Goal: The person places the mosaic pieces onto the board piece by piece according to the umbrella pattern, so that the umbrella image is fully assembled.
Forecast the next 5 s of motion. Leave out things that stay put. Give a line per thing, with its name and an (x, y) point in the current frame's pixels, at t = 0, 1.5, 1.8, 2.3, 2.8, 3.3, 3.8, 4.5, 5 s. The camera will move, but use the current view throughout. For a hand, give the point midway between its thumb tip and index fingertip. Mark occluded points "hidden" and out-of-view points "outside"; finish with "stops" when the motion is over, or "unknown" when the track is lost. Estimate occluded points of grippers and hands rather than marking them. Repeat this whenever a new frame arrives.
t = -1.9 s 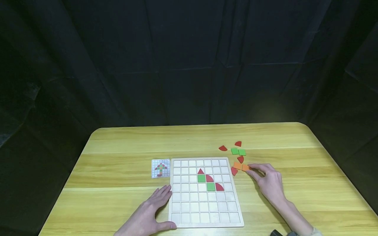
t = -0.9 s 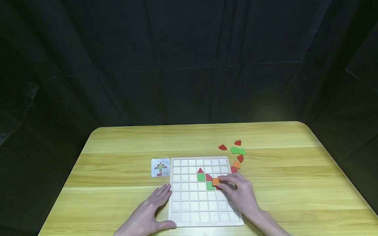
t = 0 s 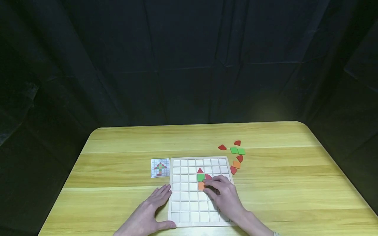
red quarter-circle tile: (240, 159) (240, 158) (241, 157) (242, 156) (243, 156) (241, 156) (240, 156) (223, 168) (205, 179)
right hand: (210, 184) (243, 159) (246, 157) (249, 155) (250, 154) (245, 154) (246, 154) (230, 166) (212, 177)

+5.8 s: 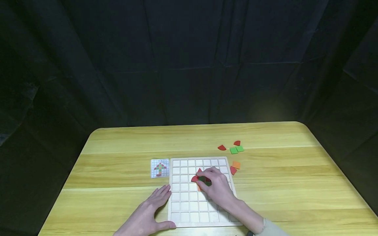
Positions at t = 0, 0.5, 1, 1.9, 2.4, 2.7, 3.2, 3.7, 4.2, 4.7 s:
green square tile: (240, 149) (240, 149) (240, 149) (239, 149) (240, 149) (239, 151) (239, 152) (234, 160) (216, 175) (202, 186)
right hand: (203, 176) (200, 176) (201, 176) (243, 148) (245, 148) (245, 149) (245, 152) (240, 159) (223, 174) (208, 184)

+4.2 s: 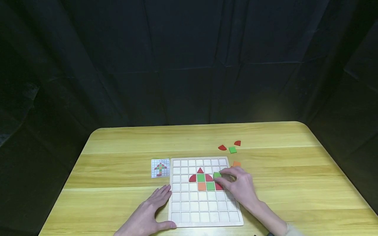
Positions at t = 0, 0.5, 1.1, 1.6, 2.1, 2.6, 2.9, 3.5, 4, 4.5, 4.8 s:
orange square tile: (237, 164) (237, 164) (237, 164) (237, 164) (237, 164) (237, 164) (237, 164) (237, 164) (239, 163) (246, 165) (246, 165)
green square tile: (217, 175) (202, 186) (195, 187) stops
right hand: (223, 174) (208, 184) (203, 184) (201, 184) (201, 178) (199, 176) (200, 178) (217, 169) (240, 166) (244, 169) (241, 171)

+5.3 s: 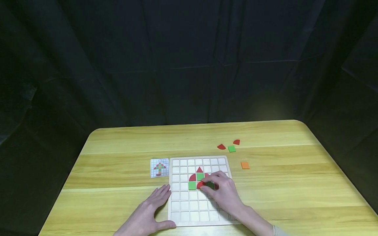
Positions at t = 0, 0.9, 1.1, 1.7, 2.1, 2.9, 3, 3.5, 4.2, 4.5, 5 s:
red quarter-circle tile: (200, 185) (184, 186) stops
green square tile: (232, 149) (232, 149) (232, 149) (232, 149) (232, 149) (231, 150) (232, 151) (235, 157) (215, 182) (204, 192) (201, 194)
right hand: (208, 182) (190, 183) (190, 184) (198, 183) (223, 164) (236, 149) (237, 150) (239, 155) (221, 180) (210, 190) (207, 193)

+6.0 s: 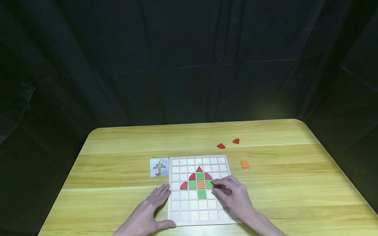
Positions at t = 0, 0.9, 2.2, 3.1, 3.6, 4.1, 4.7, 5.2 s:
orange square tile: (245, 164) (245, 163) (213, 194) (203, 205) stops
right hand: (218, 184) (250, 162) (220, 192) (209, 201) (209, 201) (215, 193) (239, 152) (243, 139)

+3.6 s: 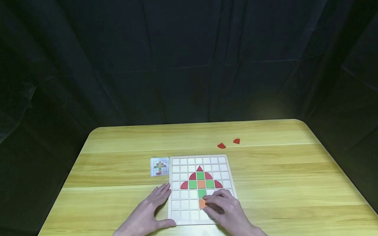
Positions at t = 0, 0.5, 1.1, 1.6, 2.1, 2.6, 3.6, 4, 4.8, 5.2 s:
red quarter-circle tile: (237, 141) (237, 141) (237, 141) (237, 139) (235, 139) (234, 140) (231, 153) (218, 185) (203, 214) (203, 214)
right hand: (209, 200) (216, 192) (240, 151) (243, 138) (240, 138) (241, 138) (234, 151) (221, 182) (207, 211) (209, 208)

